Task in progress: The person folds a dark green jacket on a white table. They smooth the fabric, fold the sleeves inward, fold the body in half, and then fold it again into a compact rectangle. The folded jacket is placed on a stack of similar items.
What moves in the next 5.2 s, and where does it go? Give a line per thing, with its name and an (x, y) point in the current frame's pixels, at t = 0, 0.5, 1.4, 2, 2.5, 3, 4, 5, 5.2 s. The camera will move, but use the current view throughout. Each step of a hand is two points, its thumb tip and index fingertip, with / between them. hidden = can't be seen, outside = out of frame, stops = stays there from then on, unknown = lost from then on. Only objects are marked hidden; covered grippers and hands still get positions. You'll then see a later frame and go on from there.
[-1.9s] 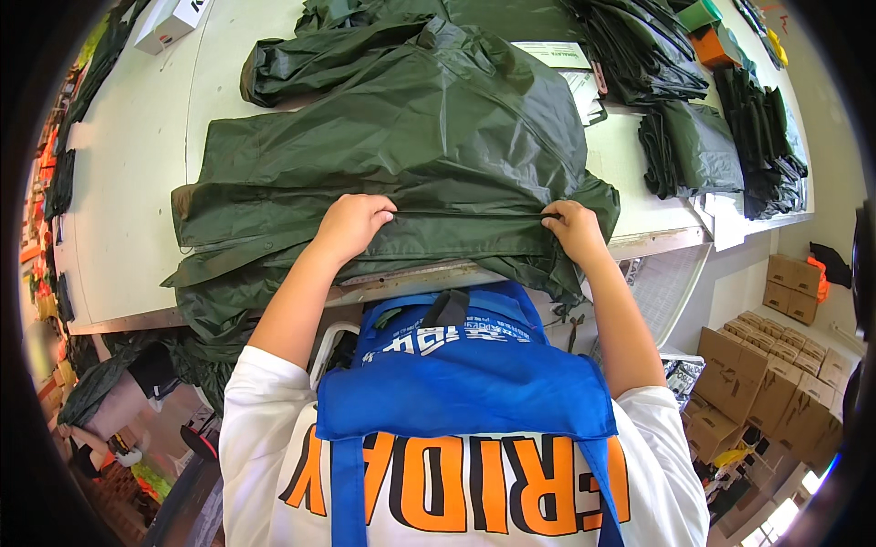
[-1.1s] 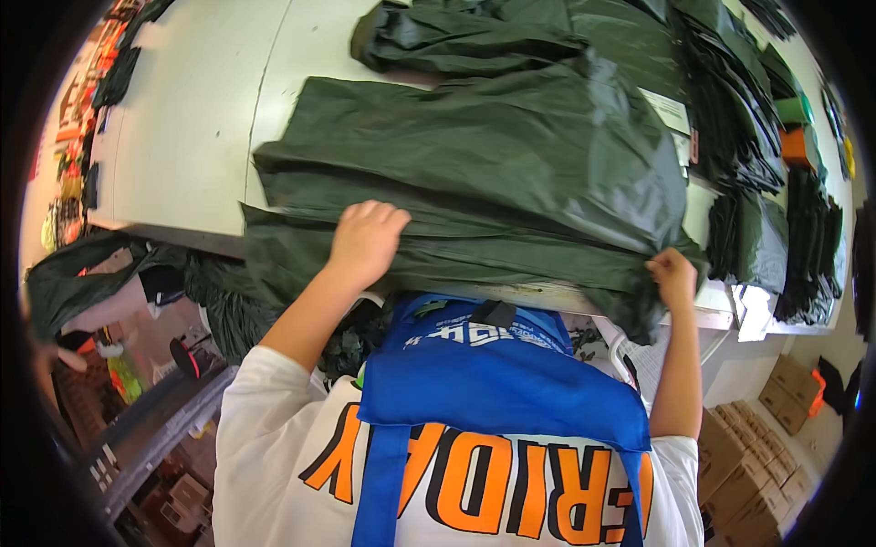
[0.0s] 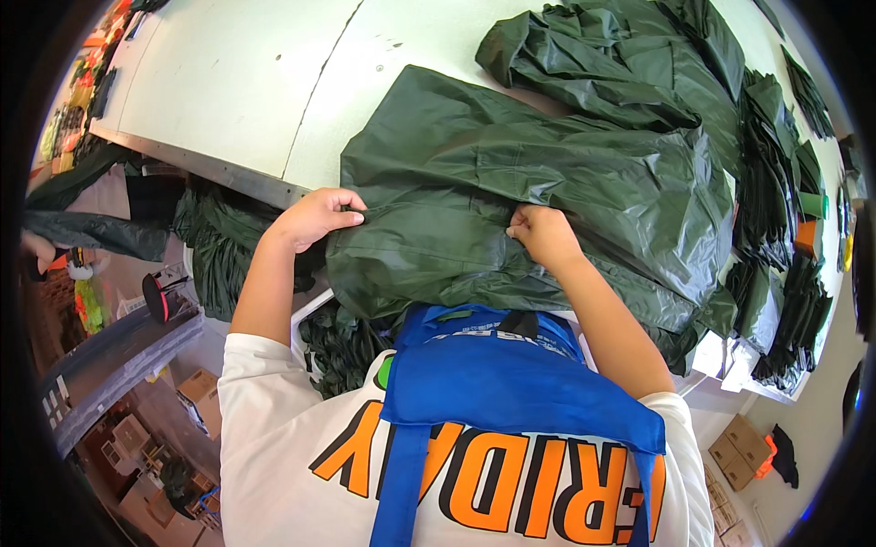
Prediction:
dark green jacket: (534, 205) (529, 206) (560, 194) (554, 251) (643, 147) hidden (554, 161) (581, 177) (588, 183)
left hand: (361, 218)/(364, 216) (356, 224)/(359, 217) (399, 74)/(387, 83) (332, 155)/(350, 131) unknown
right hand: (512, 232)/(519, 226) (512, 234)/(520, 229) (727, 154)/(727, 150) (724, 326)/(726, 305) unknown

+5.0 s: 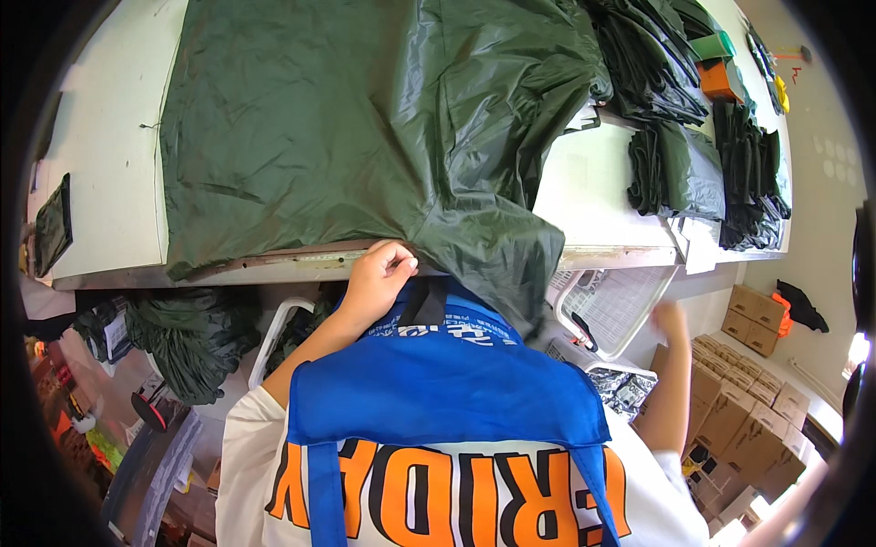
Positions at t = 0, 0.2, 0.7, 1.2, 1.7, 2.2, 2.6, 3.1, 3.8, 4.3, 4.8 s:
dark green jacket: (383, 130) (390, 132) (367, 152) (357, 159) (370, 140) (385, 126) (379, 140) (379, 141) (356, 113) (356, 117) (270, 131)
small thread snips: hidden hidden (644, 150) (404, 261) (599, 166) (608, 132) (612, 171) stops
left hand: (411, 263)/(409, 267) (412, 259)/(409, 263) (404, 257)/(407, 260) (405, 254)/(408, 259) (423, 252)/(421, 223) (400, 258)/(415, 228) (398, 250)/(425, 228) (401, 256)/(422, 229) (409, 280)/(414, 250) (400, 290)/(412, 271) (223, 239)/(210, 235)
right hand: (652, 305)/(649, 308) (626, 123)/(627, 115) (638, 162)/(631, 152) (447, 261)/(431, 235) (597, 164)/(621, 150) (591, 132)/(611, 127) (504, 292)/(511, 268) (507, 392)/(506, 384) (474, 149)/(453, 111) (583, 111)/(588, 107) (293, 227)/(295, 179)

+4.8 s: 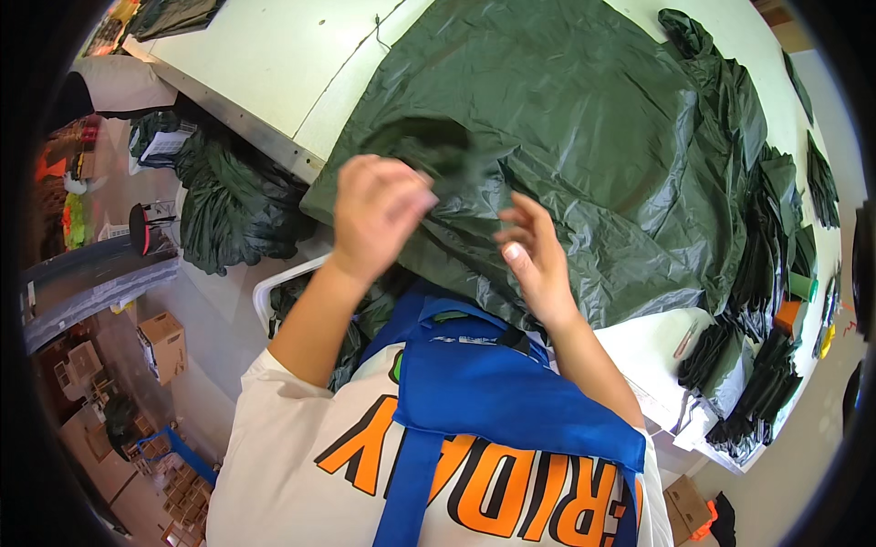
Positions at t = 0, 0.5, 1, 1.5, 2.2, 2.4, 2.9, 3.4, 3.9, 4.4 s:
dark green jacket: (547, 157) (522, 153) (531, 160) (600, 186) (624, 207) (621, 207) (602, 209) (608, 223) (608, 226) (558, 194)
small thread snips: (686, 341) (686, 341) (686, 341) (686, 341) hidden hidden hidden (588, 318) (565, 336) (670, 334)
left hand: (424, 196)/(418, 183) (379, 181)/(382, 153) (440, 227)/(450, 214) (507, 262)/(505, 200) (574, 276)/(561, 241) (570, 278)/(559, 242) (547, 273)/(554, 269) (552, 287)/(561, 282) (533, 310)/(529, 270) (348, 165)/(360, 149)
right hand: (505, 245)/(519, 201) (510, 216)/(510, 179) (479, 303)/(482, 263) (574, 307)/(602, 291) (600, 288)/(607, 276) (589, 284)/(593, 277) (593, 315)/(600, 302) (571, 325)/(580, 308) (556, 351)/(577, 325) (665, 329)/(670, 330)

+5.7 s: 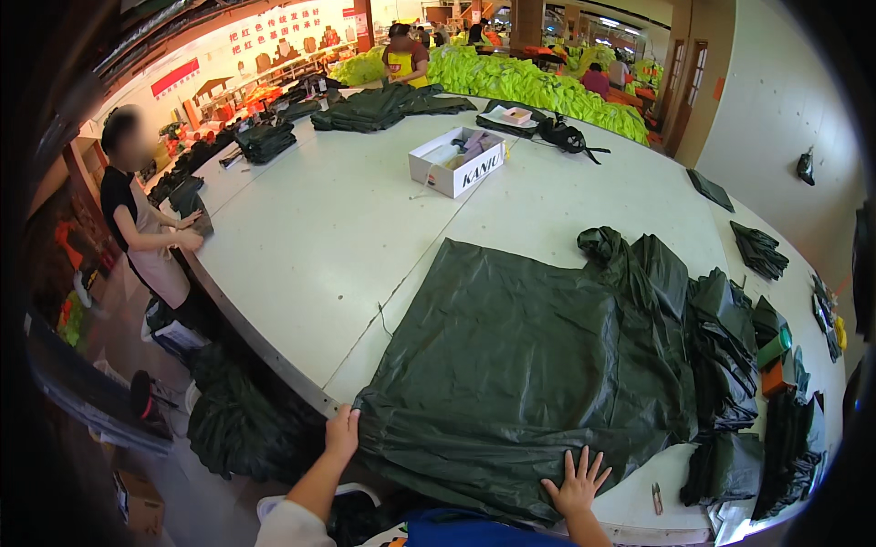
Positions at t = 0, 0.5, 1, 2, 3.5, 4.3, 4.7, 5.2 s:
dark green jacket: (527, 376) (515, 388) (511, 402) (542, 399) (539, 391) (542, 407) (532, 399) (508, 386)
left hand: (360, 416)/(355, 418) (357, 456)/(362, 442) (338, 435)/(337, 427) (355, 378)/(356, 377) (585, 389)/(590, 371) (592, 341)/(578, 339) (551, 328)/(550, 304) (495, 399)/(507, 389)
right hand: (540, 484)/(569, 456) (558, 533)/(555, 512) (589, 510)/(587, 501) (681, 443)/(682, 447) (539, 378)/(530, 367) (649, 445)/(649, 443) (587, 422)/(592, 393) (519, 383)/(533, 352)

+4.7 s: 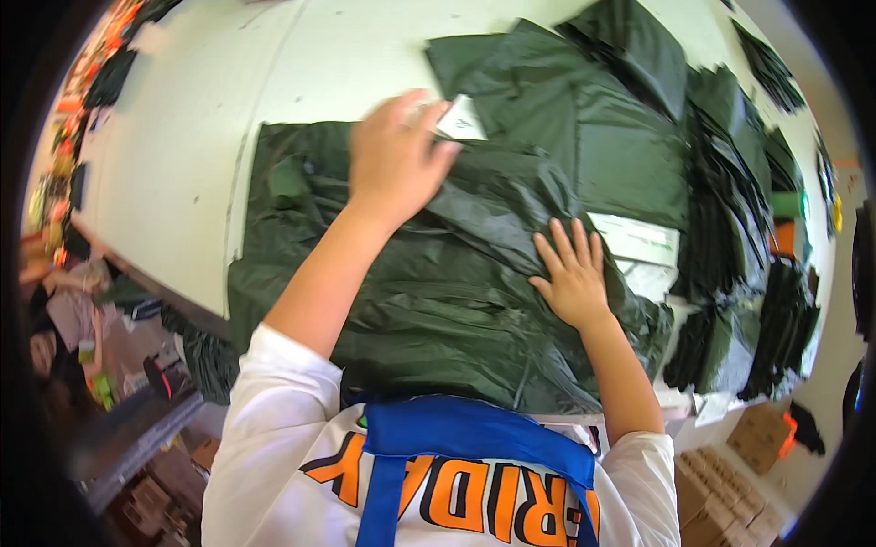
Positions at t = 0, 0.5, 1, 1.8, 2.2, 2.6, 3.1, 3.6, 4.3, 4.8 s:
dark green jacket: (438, 273) (374, 296) (383, 327) (495, 364) (492, 374) (465, 383) (428, 407) (412, 404) (420, 413) (414, 410)
small thread snips: hidden hidden hidden hidden hidden hidden (568, 448) (516, 496) (532, 441) (543, 436)
left hand: (442, 150)/(430, 111) (366, 313)/(370, 307) (363, 360)/(384, 276) (469, 373)/(475, 344) (485, 375)/(484, 350) (488, 391)/(492, 368) (489, 429)/(502, 416) (484, 426)/(489, 415) (488, 437)/(492, 423) (475, 437)/(495, 422)
right hand: (537, 279)/(540, 235) (388, 292)/(403, 222) (519, 293)/(510, 251) (648, 352)/(672, 335) (646, 353)/(652, 342) (603, 405)/(626, 388) (551, 436)/(562, 412) (508, 464)/(513, 465) (531, 432)/(553, 427) (540, 432)/(562, 427)

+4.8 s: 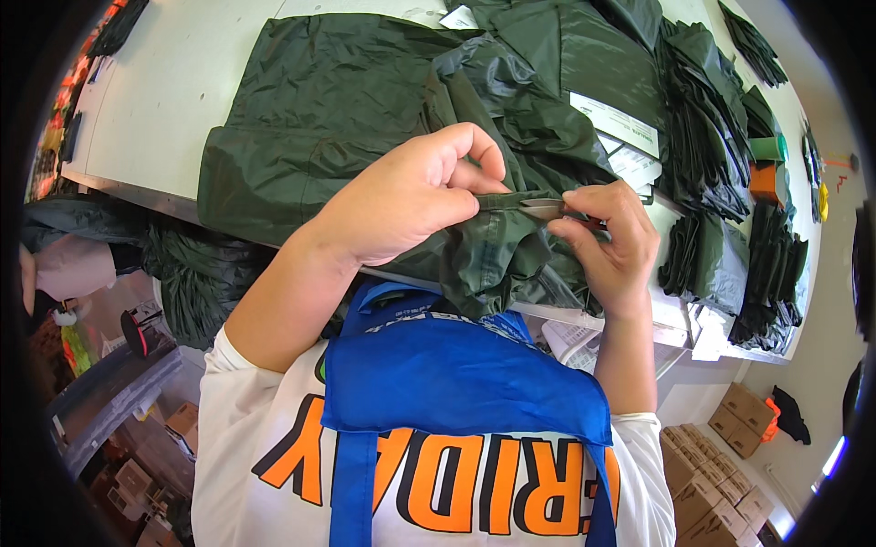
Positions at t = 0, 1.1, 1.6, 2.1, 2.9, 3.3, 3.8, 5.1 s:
dark green jacket: (411, 157) (434, 148) (429, 141) (404, 153) (428, 135) (435, 123) (441, 142) (393, 158)
small thread snips: (553, 209) (680, 197) (665, 218) (665, 218) hidden hidden hidden hidden
left hand: (476, 208)/(499, 180) (475, 209)/(489, 173) (452, 196)/(479, 187) (309, 120)/(303, 107) (331, 70)/(340, 48) (342, 47)/(336, 37) (311, 39)/(316, 33) (226, 159)/(230, 152)
right hand: (547, 227)/(572, 208) (659, 195)/(657, 198) (480, 206)/(484, 178) (470, 199)/(494, 151) (547, 87)/(548, 79) (586, 81)/(595, 83) (594, 86)/(601, 94) (553, 284)/(551, 272)

